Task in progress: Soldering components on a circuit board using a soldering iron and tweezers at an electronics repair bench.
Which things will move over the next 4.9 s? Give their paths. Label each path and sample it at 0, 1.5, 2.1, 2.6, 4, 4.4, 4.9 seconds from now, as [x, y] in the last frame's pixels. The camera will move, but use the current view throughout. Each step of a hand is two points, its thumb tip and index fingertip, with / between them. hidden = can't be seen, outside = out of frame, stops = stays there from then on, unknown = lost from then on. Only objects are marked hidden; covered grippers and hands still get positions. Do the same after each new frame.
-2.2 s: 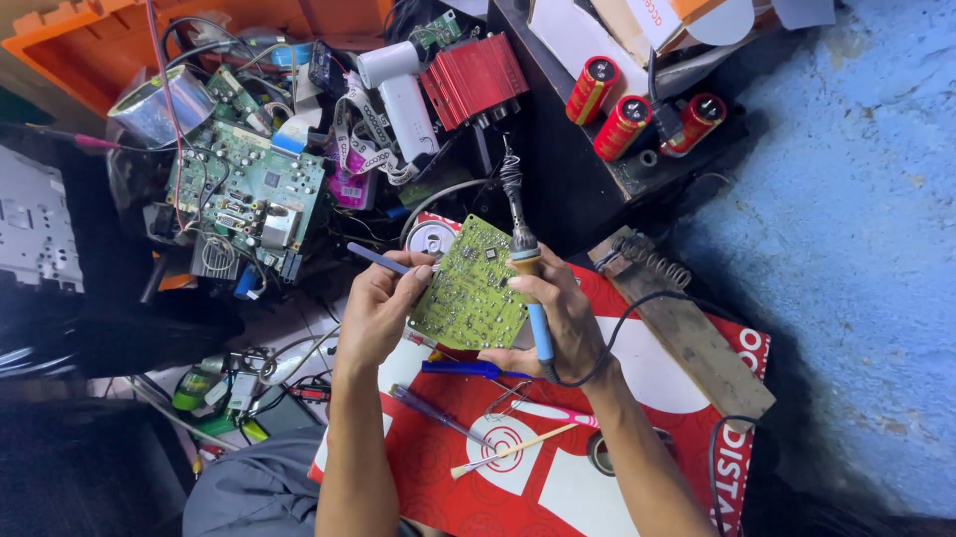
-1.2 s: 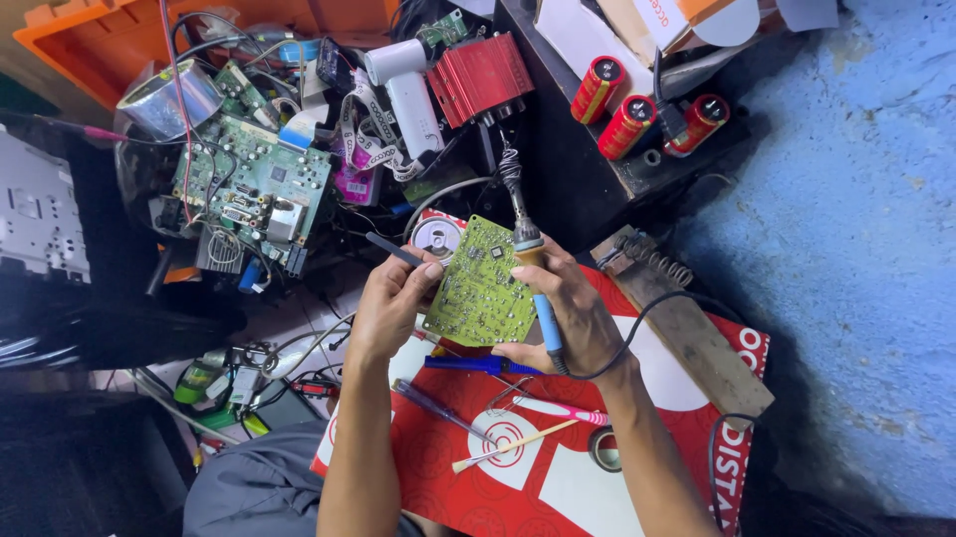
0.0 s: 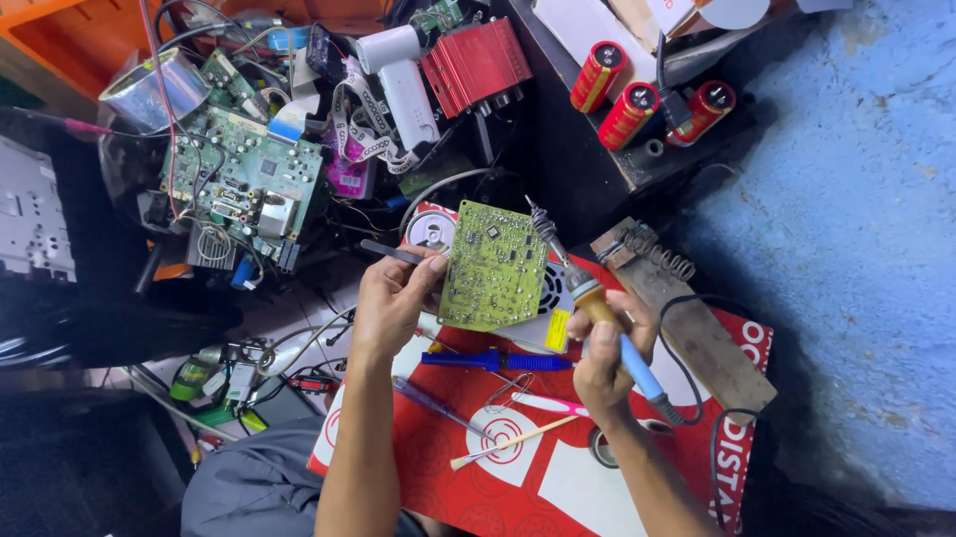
blue-handled soldering iron: [592, 301] [601, 330] [593, 337] [595, 331] [570, 360] [562, 371] [562, 372]
right hand: [607, 327]/[605, 301] [627, 329]/[613, 321] [596, 335]/[601, 330] [608, 322]/[604, 329] [571, 363]/[576, 363] [559, 383]/[571, 379] [555, 386]/[568, 380]

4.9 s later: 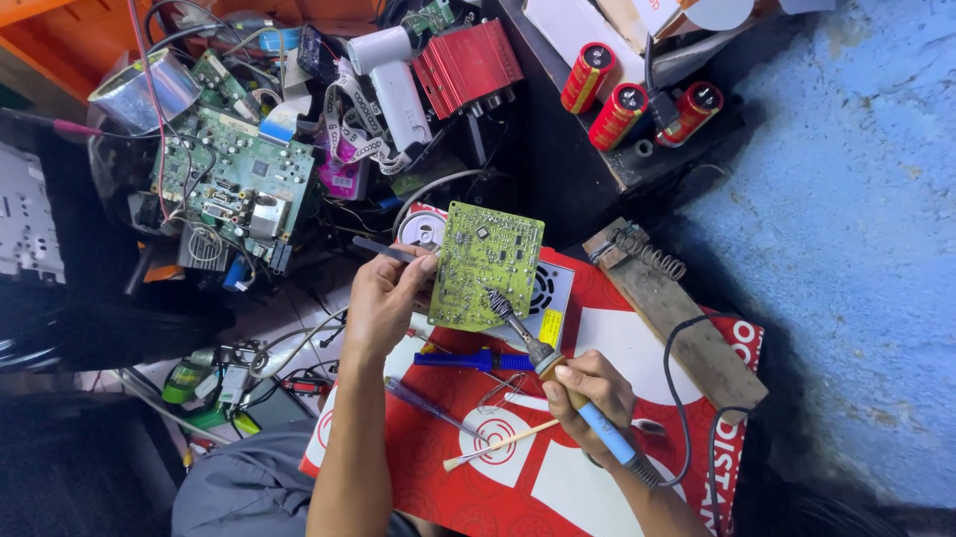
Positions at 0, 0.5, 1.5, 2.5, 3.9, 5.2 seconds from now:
blue-handled soldering iron: [556, 371] [551, 377] [584, 322] [596, 319] [601, 317] [585, 337]
right hand: [549, 386]/[561, 379] [543, 391]/[555, 383] [584, 320]/[589, 318] [607, 313]/[602, 311] [612, 312]/[604, 308] [585, 333]/[589, 328]

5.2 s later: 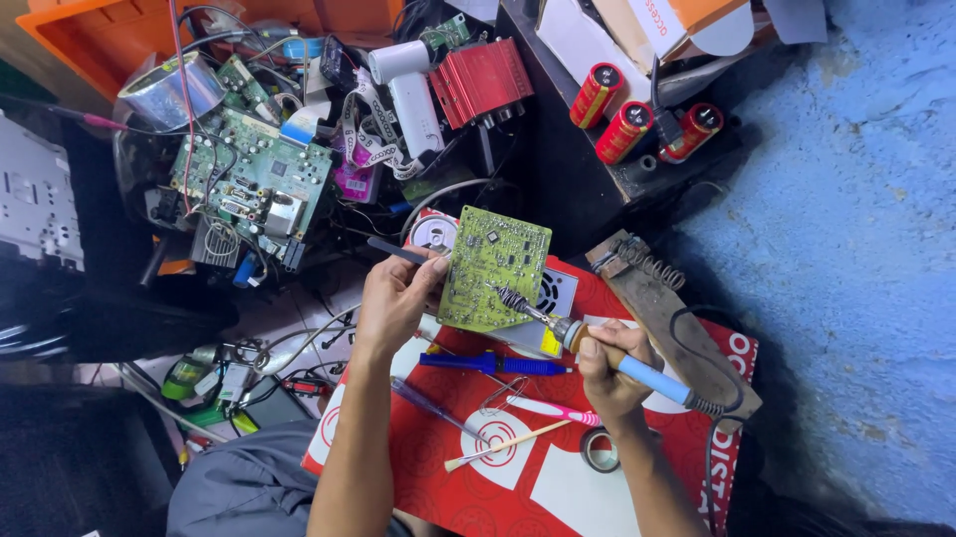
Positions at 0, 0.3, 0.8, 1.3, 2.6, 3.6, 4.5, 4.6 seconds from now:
blue-handled soldering iron: [587, 340] [591, 329] [605, 310] stops
right hand: [588, 336]/[591, 332] [596, 324]/[599, 322] [606, 306]/[608, 307] [609, 304]/[606, 313] [605, 303]/[600, 308] [605, 305]/[601, 310] [612, 295]/[609, 305] [611, 291]/[608, 303]

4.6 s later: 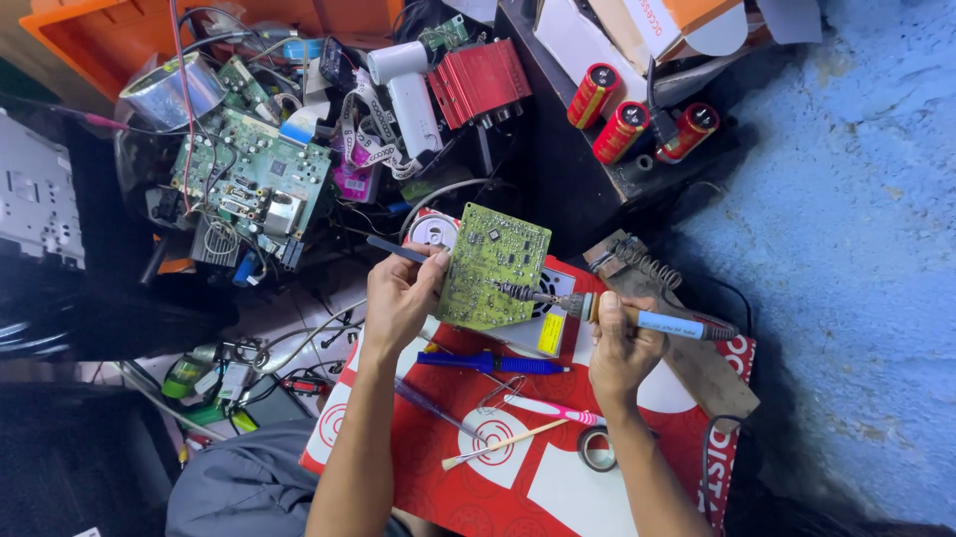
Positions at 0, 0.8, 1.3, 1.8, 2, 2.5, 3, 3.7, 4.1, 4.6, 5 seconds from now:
blue-handled soldering iron: [605, 309] [608, 304] [605, 306] [605, 305] [605, 306] [605, 305] [604, 305] [602, 301] [594, 312] [582, 323] [581, 323]
left hand: [443, 258]/[450, 260] [439, 258]/[448, 261] [439, 266]/[447, 267] [440, 262]/[443, 273] [442, 262]/[442, 277] [443, 261]/[441, 278] [442, 262]/[440, 277] [440, 261]/[442, 274] stops
right hand: [607, 291]/[604, 303] [612, 287]/[604, 298] [607, 286]/[602, 303] [607, 286]/[603, 305] [606, 287]/[600, 306] [607, 283]/[600, 304] [606, 284]/[600, 305] [601, 287]/[602, 291] [590, 312]/[595, 305] [576, 328]/[583, 322] [577, 329]/[584, 325]

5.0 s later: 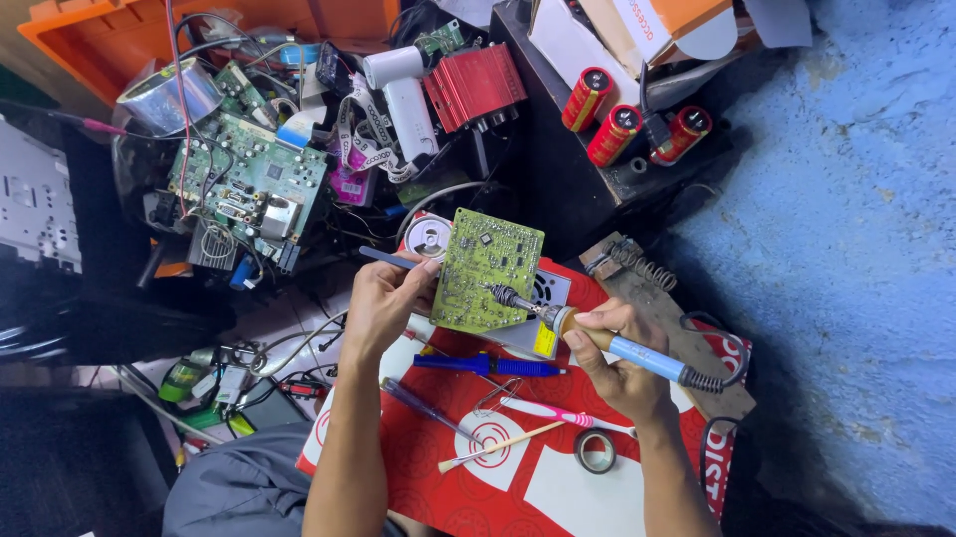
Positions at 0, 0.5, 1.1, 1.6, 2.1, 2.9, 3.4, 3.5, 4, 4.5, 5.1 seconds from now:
right hand: [573, 330]/[580, 326] [568, 346]/[568, 346] [568, 352]/[569, 345] [573, 349]/[571, 353] [575, 349]/[570, 352] [573, 350]/[568, 351] [574, 350]/[570, 353] [574, 350]/[570, 353] [574, 348]/[568, 345] stops

